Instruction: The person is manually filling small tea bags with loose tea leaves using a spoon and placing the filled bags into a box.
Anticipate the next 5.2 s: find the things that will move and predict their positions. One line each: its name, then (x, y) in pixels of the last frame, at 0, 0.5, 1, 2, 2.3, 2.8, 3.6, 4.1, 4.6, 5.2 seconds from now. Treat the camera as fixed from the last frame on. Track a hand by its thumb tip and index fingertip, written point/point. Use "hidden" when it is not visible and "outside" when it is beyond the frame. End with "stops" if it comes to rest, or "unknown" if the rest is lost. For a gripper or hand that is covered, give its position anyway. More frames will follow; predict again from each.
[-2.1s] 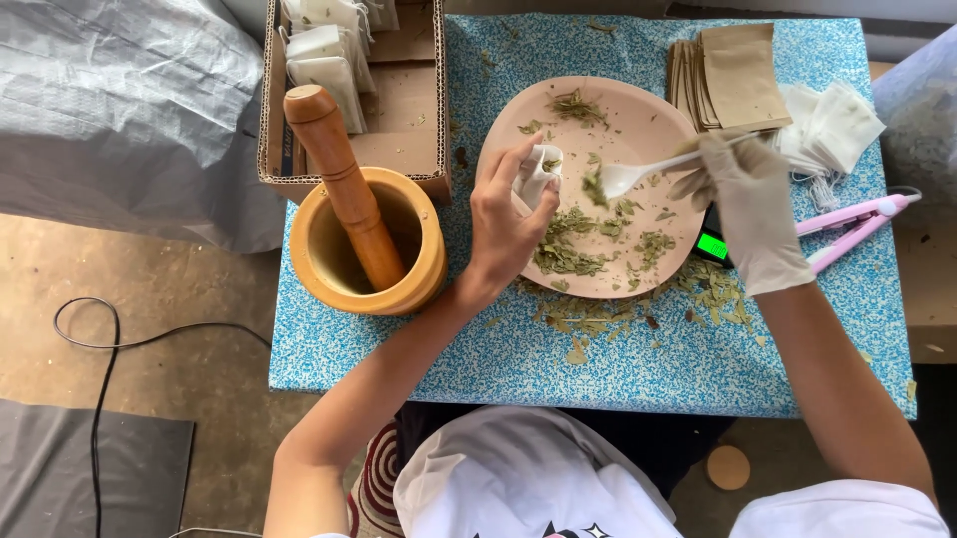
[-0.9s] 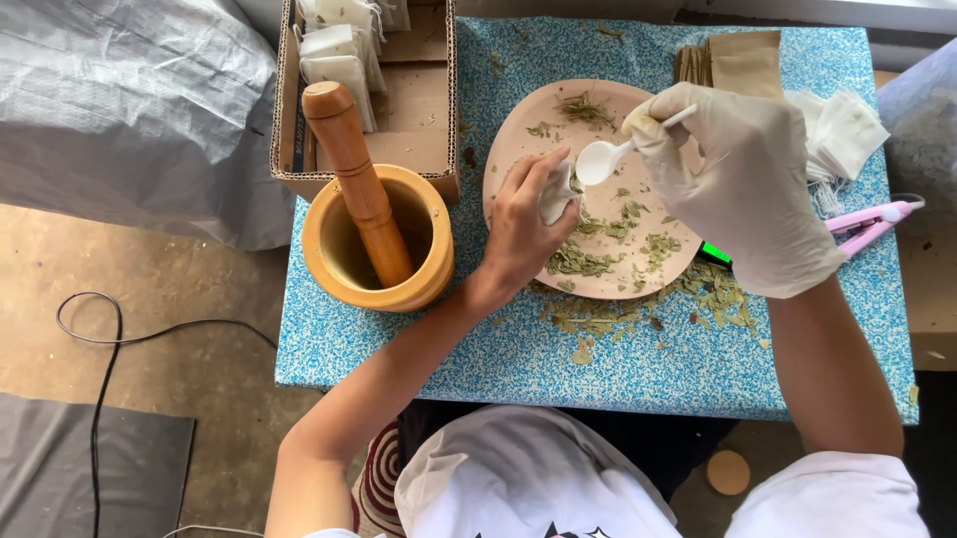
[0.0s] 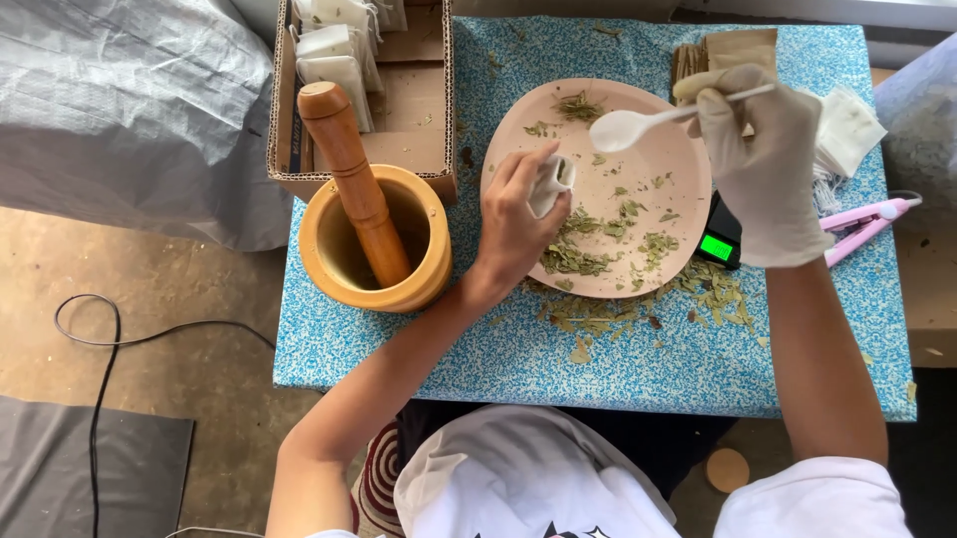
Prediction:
white tea bag: (550, 182) (533, 162) (535, 165) (531, 167) (531, 166) (548, 180) (528, 162) (528, 163) (534, 164) (535, 168)
white plastic spoon: (667, 117) (624, 189) (656, 154) (610, 219) (607, 204) (674, 147) (600, 163) (587, 187) (650, 199) (634, 231)
left hand: (566, 190)/(551, 141) (550, 166)/(531, 121) (555, 171)/(533, 126) (551, 175)/(531, 129) (551, 173)/(531, 128) (568, 186)/(549, 141) (550, 169)/(523, 120) (549, 168)/(524, 120) (556, 170)/(534, 124) (558, 175)/(535, 126)
right hand: (703, 88)/(686, 91) (660, 165)/(641, 170) (689, 133)/(674, 142) (633, 199)/(629, 203) (634, 186)/(625, 191) (724, 117)/(704, 132) (628, 152)/(613, 155) (614, 169)/(595, 175) (688, 192)/(670, 189) (657, 224)/(648, 226)

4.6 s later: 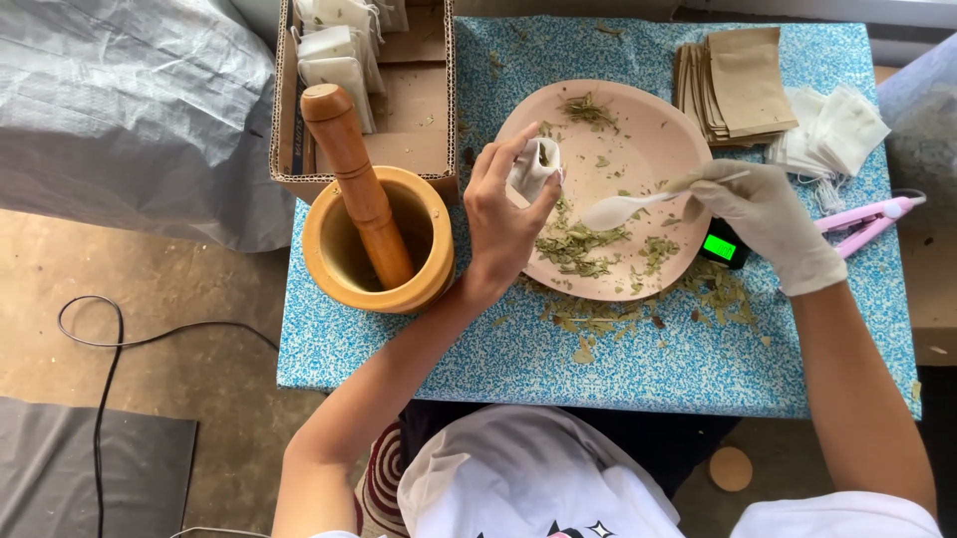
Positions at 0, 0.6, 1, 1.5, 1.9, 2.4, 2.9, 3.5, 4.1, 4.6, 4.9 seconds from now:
white tea bag: (535, 164) (537, 168) (536, 168) (553, 183) (556, 190) (562, 191) (537, 173) (538, 171) (538, 171) (523, 157) (528, 158)
white plastic spoon: (652, 199) (636, 232) (605, 215) (686, 145) (635, 165) (612, 173) (624, 151) (668, 183) (599, 225) (590, 211) (607, 196)
left hand: (558, 171)/(536, 125) (559, 176)/(536, 127) (558, 175)/(535, 127) (574, 191)/(553, 145) (578, 197)/(558, 148) (579, 210)/(568, 161) (555, 177)/(536, 130) (554, 180)/(534, 132) (554, 180)/(535, 140) (542, 163)/(513, 123) (548, 163)/(519, 123)
right hand: (690, 192)/(672, 189) (659, 225)/(650, 226) (634, 196)/(620, 206) (733, 116)/(712, 127) (655, 155)/(651, 165) (625, 149)/(625, 171) (656, 145)/(645, 147) (696, 164)/(683, 166) (629, 207)/(620, 212) (620, 194)/(602, 202) (639, 183)/(625, 188)

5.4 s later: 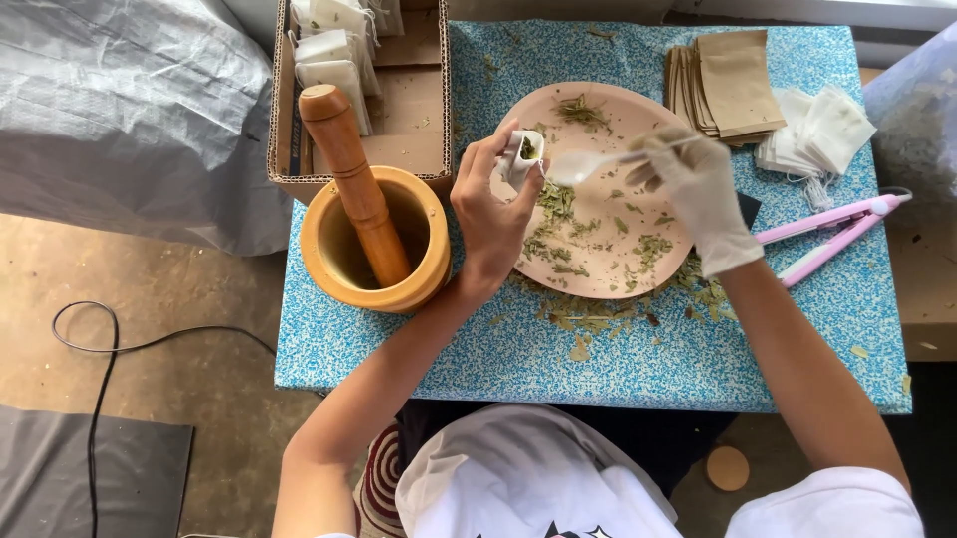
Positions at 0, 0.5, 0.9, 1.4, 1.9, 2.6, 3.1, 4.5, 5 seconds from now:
white tea bag: (522, 157) (524, 159) (528, 161) (527, 163) (544, 178) (548, 179) (569, 190) (521, 150) (525, 151)
white plastic spoon: (613, 158) (644, 170) (625, 219) (608, 206) (667, 140) (622, 148) (614, 171) (581, 225) (588, 183)
left hand: (542, 161)/(513, 124) (542, 161)/(515, 122) (546, 163)/(520, 126) (548, 166)/(521, 127) (564, 186)/(541, 140) (552, 171)/(553, 153) (558, 174)/(563, 158) (537, 157)/(505, 117) (538, 158)/(510, 120)
right hand: (650, 143)/(634, 145) (665, 149)/(653, 159) (646, 195)/(640, 206) (638, 187)/(631, 194) (701, 112)/(687, 122) (640, 115)/(635, 143) (607, 161)/(603, 175) (600, 221)/(592, 212) (615, 162)/(608, 167)

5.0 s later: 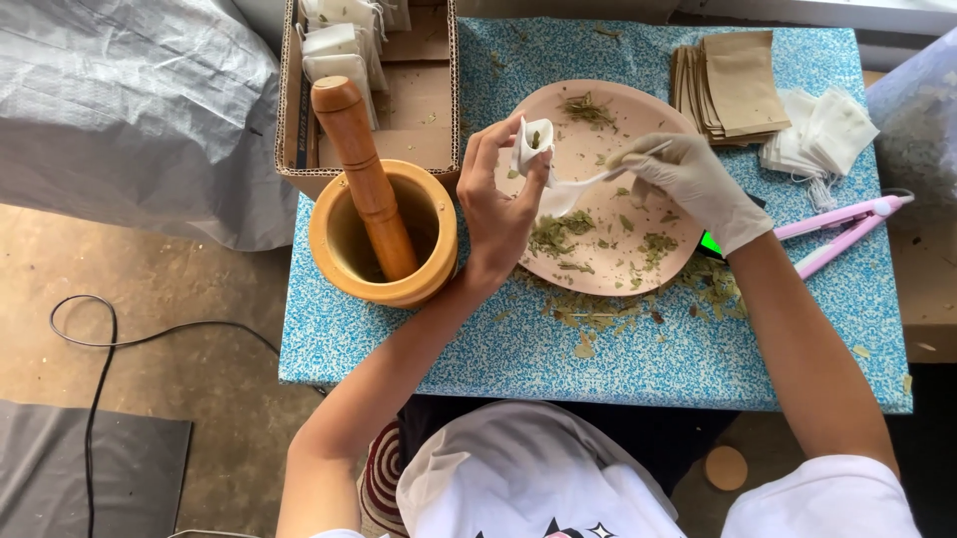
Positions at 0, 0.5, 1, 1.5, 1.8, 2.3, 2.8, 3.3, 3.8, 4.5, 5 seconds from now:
white tea bag: (534, 146) (538, 148) (542, 149) (540, 149) (542, 149) (558, 164) (556, 164) (529, 144) stops
white plastic spoon: (595, 179) (643, 173) (661, 237) (591, 217) (625, 188) (691, 129) (693, 138) (595, 209) (601, 140) (647, 183) (602, 216)
left hand: (546, 153)/(519, 115) (549, 153)/(526, 119) (553, 159)/(528, 122) (551, 158)/(527, 119) (554, 158)/(527, 121) (570, 175)/(549, 134) (568, 174)/(546, 134) (545, 155)/(512, 111) stops
right hand: (622, 159)/(615, 163) (675, 172)/(664, 168) (687, 214)/(675, 223) (621, 201)/(614, 210) (669, 168)/(656, 176) (735, 101)/(720, 117) (734, 133)/(717, 145) (621, 204)/(611, 205) (634, 140)/(619, 135) (671, 162)/(660, 171) (630, 201)/(631, 204)

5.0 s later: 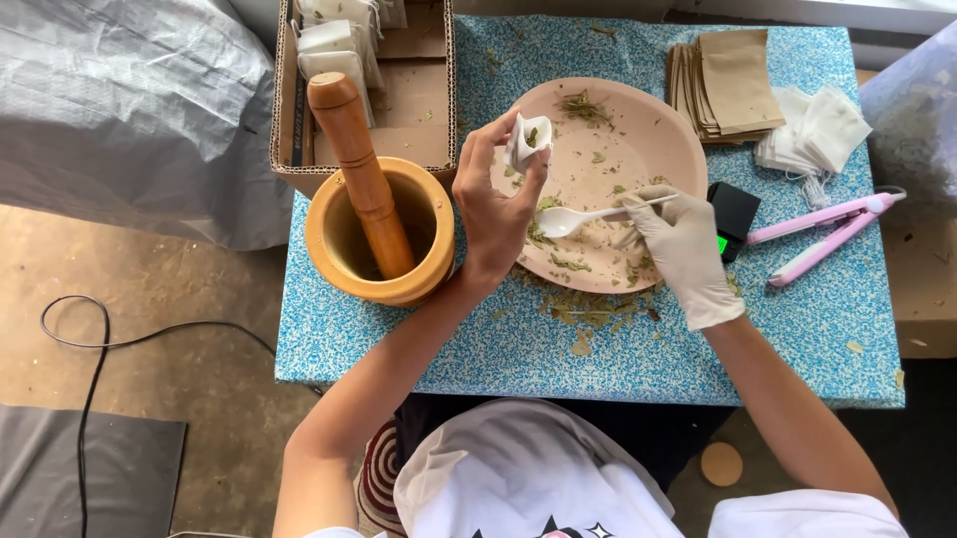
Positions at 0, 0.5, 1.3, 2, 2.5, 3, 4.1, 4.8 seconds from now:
white tea bag: (529, 140) (528, 141) (534, 143) (540, 150) (550, 164) (520, 139) stops
white plastic spoon: (598, 214) (581, 165) (637, 222) (655, 157) (644, 140) (580, 205) (638, 219) (584, 153)
left hand: (544, 152)/(514, 110) (544, 152)/(515, 110) (546, 154)/(520, 114) (554, 163)/(527, 118) (566, 175)/(547, 130) (535, 150)/(509, 110) stops
right hand: (626, 198)/(627, 201) (604, 153)/(599, 154) (662, 206)/(650, 206) (706, 129)/(687, 142) (672, 152)/(666, 148) (597, 195)/(588, 196) (659, 195)/(651, 204) (608, 145)/(600, 145)

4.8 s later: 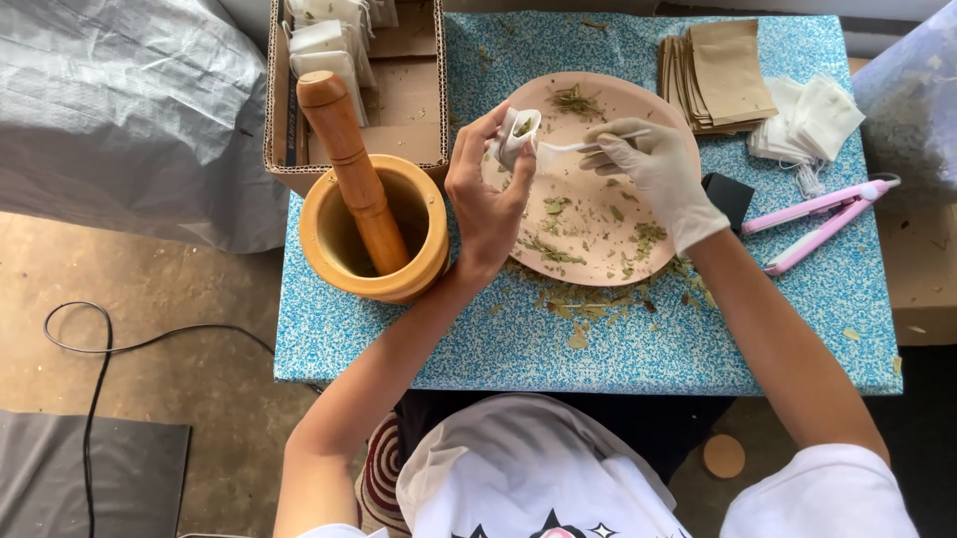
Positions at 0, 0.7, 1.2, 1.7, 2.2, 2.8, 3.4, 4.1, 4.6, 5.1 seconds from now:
white tea bag: (517, 134) (514, 133) (520, 138) (523, 139) (523, 141) (522, 141) (528, 143) stops
white plastic spoon: (576, 146) (557, 170) (590, 196) (595, 236) (606, 170) (586, 188) (647, 203) (589, 207) (676, 99) (654, 127)
left hand: (531, 145)/(506, 104) (526, 142)/(504, 103) (534, 147)/(509, 106) (535, 147)/(511, 105) (538, 149)/(513, 106) (536, 150)/(514, 108) (539, 152)/(518, 110) (539, 153)/(519, 111) (550, 160)/(531, 125) (544, 155)/(523, 119)
right hand: (599, 137)/(592, 138) (583, 137)/(567, 147) (619, 190)/(608, 188) (628, 236)/(618, 232) (638, 168)/(627, 165) (611, 167)/(600, 168) (675, 193)/(672, 195) (618, 186)/(611, 190) (729, 66)/(708, 84) (691, 106)/(672, 119)

